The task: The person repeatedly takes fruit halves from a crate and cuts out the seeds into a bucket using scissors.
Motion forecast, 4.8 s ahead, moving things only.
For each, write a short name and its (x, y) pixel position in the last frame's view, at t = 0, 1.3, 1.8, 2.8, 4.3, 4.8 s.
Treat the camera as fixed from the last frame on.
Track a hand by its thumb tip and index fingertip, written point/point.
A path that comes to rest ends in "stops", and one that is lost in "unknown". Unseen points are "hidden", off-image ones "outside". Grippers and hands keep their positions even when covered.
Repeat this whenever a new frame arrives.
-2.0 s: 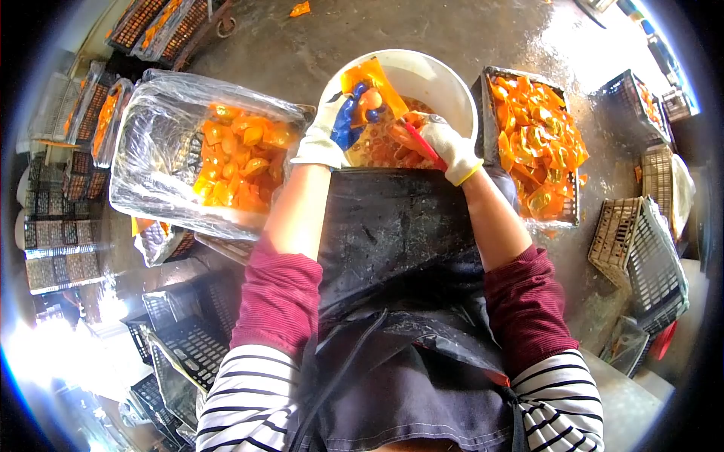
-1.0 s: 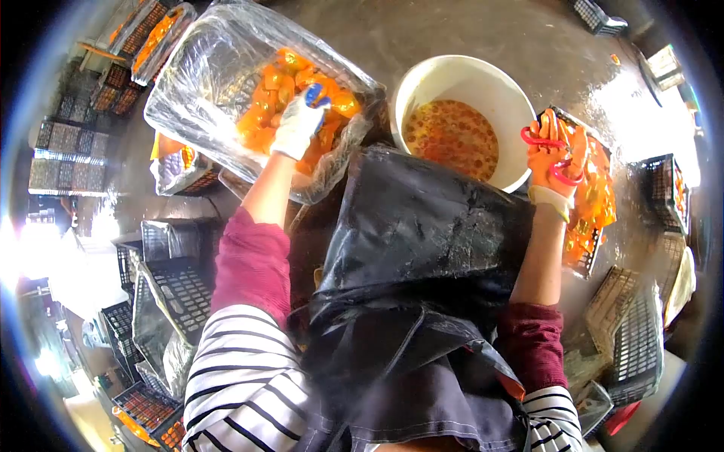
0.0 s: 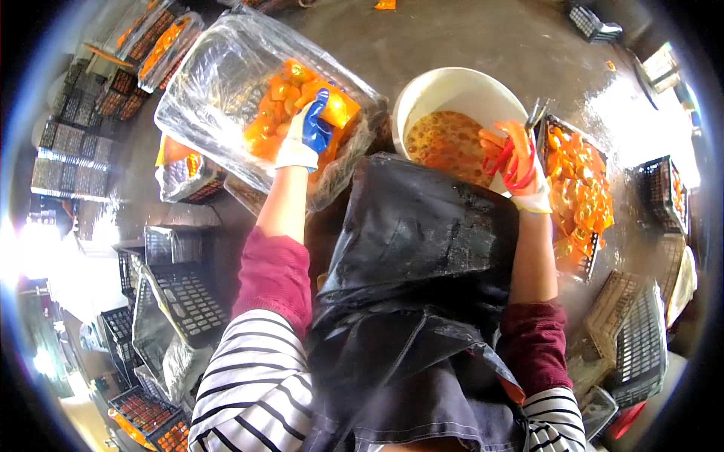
red-handled scissors: (524, 142) (476, 150) (478, 145) (478, 143) (532, 144) (537, 139)
orange plastic packet: (334, 106) (452, 97) (459, 96) (464, 105) (560, 100) hidden
left hand: (322, 94)/(329, 92) (441, 71)/(454, 75) (460, 90)/(457, 89) (456, 88)/(454, 88) (311, 94)/(314, 95) (340, 114)/(335, 105)
right hand: (519, 140)/(509, 120) (469, 146)/(463, 145) (465, 144)/(467, 139) (466, 144)/(464, 142) (540, 128)/(527, 118) (558, 123)/(538, 116)

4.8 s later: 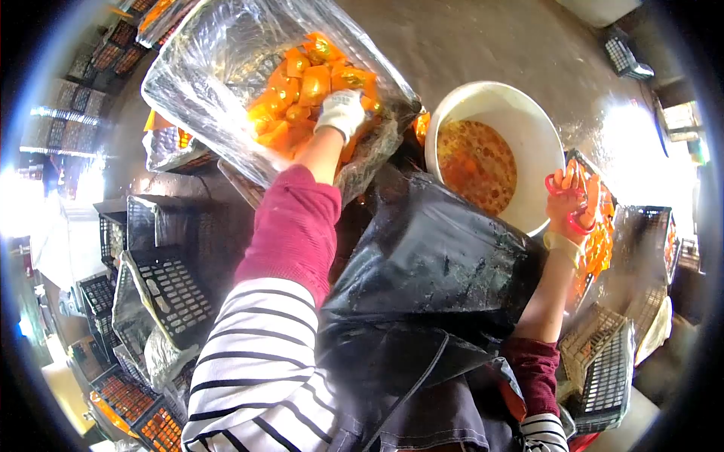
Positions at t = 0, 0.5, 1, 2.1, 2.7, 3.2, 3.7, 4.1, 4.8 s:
red-handled scissors: (577, 194) (557, 191) (508, 180) (515, 182) (503, 175) (506, 178) stops
orange plastic packet: hidden (345, 114) (488, 108) (501, 121) (500, 122) (499, 123) (507, 121) (501, 114) (507, 119)
left hand: (365, 107)/(360, 94) (329, 92)/(342, 89) (481, 81)/(488, 83) (506, 135)/(497, 118) (501, 128)/(499, 114) (497, 125)/(497, 124) (511, 128)/(508, 109) (505, 119)/(498, 101) (508, 124)/(502, 106)
right hand: (601, 184)/(586, 173) (560, 181)/(543, 164) (500, 185)/(492, 170) (500, 180)/(499, 167) (495, 174)/(492, 169) (495, 181)/(494, 172) (498, 175)/(503, 162) (499, 177)/(499, 169) (500, 173)/(496, 170)

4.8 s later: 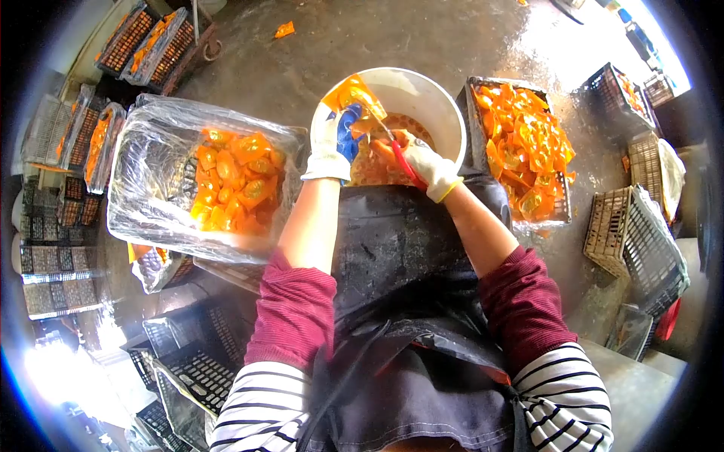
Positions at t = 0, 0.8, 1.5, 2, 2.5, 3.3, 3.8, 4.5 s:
red-handled scissors: (394, 144) (394, 142) (396, 141) (393, 144) (396, 144) (413, 131) (454, 130) (460, 127)
orange plastic packet: (356, 102) (362, 102) (362, 106) (366, 111) (365, 106) (391, 90) (458, 75) hidden
left hand: (356, 105)/(349, 94) (360, 109)/(352, 95) (359, 103)/(354, 95) (349, 102)/(350, 100) (359, 107)/(349, 100) (373, 103)/(382, 98) (367, 117)/(375, 99) (549, 122)/(549, 106)
right hand: (378, 147)/(382, 146) (380, 144)/(382, 145) (380, 144)/(383, 152) (379, 147)/(383, 152) (385, 144)/(389, 141) (401, 133)/(400, 131) (451, 102)/(432, 102) (473, 99)/(455, 100)

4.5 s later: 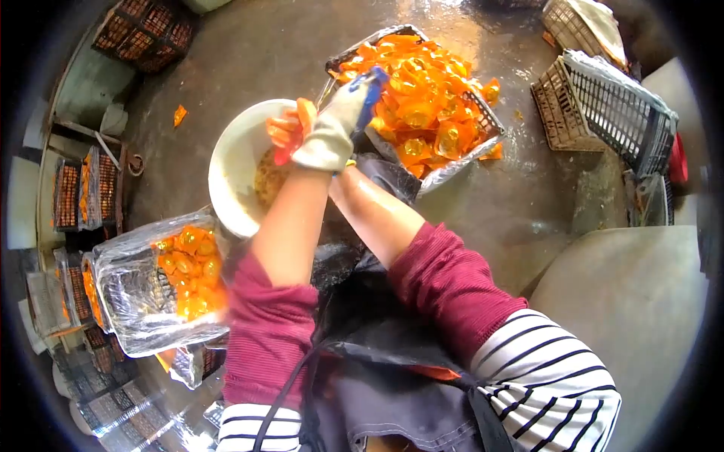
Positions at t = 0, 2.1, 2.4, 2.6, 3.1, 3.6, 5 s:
red-handled scissors: (305, 130) (423, 136) (287, 155) (250, 175) (244, 175) (268, 169) (267, 175)
orange plastic packet: hidden hidden hidden hidden (204, 260) (180, 228) (210, 177)
left hand: (332, 78)/(334, 59) (176, 268)/(181, 254) (172, 308)/(174, 299) (208, 273)/(189, 267) (208, 259)/(207, 257) (165, 221)/(173, 212) (211, 176)/(211, 163)
right hand: (300, 98)/(287, 111) (409, 123)/(389, 123) (276, 160)/(263, 150) (237, 179)/(238, 180) (245, 195)/(245, 178) (260, 177)/(261, 173) (258, 188)/(263, 181)

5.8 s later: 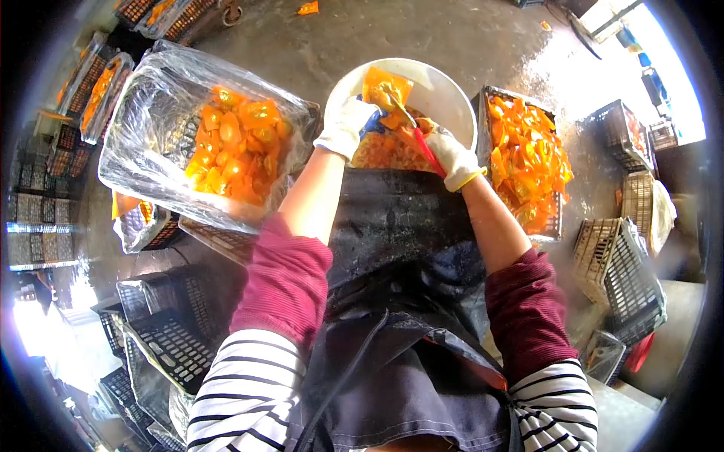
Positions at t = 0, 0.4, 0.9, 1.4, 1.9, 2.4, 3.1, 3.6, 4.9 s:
red-handled scissors: (416, 131) (417, 131) (414, 133) (425, 120) (415, 123) (420, 124) (460, 121) (441, 123) (416, 132)
orange plastic packet: (386, 93) (384, 90) (386, 93) (395, 81) (387, 86) (392, 83) hidden hidden hidden
orange plastic packet: hidden hidden hidden hidden hidden hidden hidden (266, 158) (345, 92)
left hand: (378, 109)/(375, 109) (372, 102)/(374, 95) (364, 108)/(366, 108) (380, 81)/(381, 74) (380, 80)/(382, 76) (376, 75)/(378, 74) (279, 153)/(263, 146) (247, 147)/(258, 141) (345, 79)/(347, 75)
right hand: (404, 133)/(409, 129) (407, 133)/(405, 136) (402, 138)/(405, 136) (414, 122)/(402, 125) (406, 130)/(396, 133) (407, 124)/(404, 118) (477, 100)/(449, 95) (444, 102)/(427, 96) (404, 134)/(403, 134)

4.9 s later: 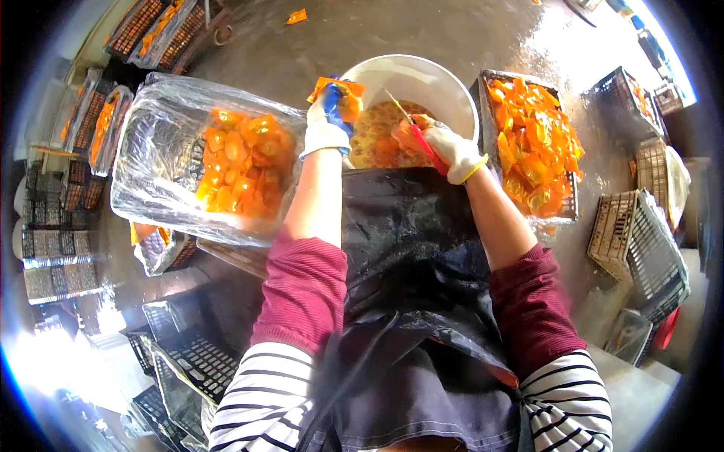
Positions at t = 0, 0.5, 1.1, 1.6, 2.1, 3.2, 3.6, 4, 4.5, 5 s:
red-handled scissors: (414, 128) (413, 130) (408, 133) (406, 132) (407, 133) (405, 127) (410, 121) (490, 122) (450, 115) (545, 142)
orange plastic packet: (338, 97) (333, 94) (328, 90) (333, 89) (335, 96) (368, 90) (375, 85) hidden hidden hidden
left hand: (336, 85)/(338, 80) (320, 82)/(330, 81) (319, 79)/(338, 74) (317, 76)/(332, 75) (314, 76)/(337, 77) (339, 65)/(363, 65) (356, 74)/(360, 72) (308, 91)/(318, 74) (253, 130)/(272, 117) (273, 146)/(277, 132)
right hand: (403, 132)/(403, 132) (401, 136)/(407, 138) (397, 140)/(404, 133) (395, 140)/(404, 132) (395, 142)/(405, 130) (395, 130)/(396, 132) (397, 121)/(399, 121) (510, 102)/(486, 99) (456, 88)/(441, 83) (539, 149)/(542, 146)

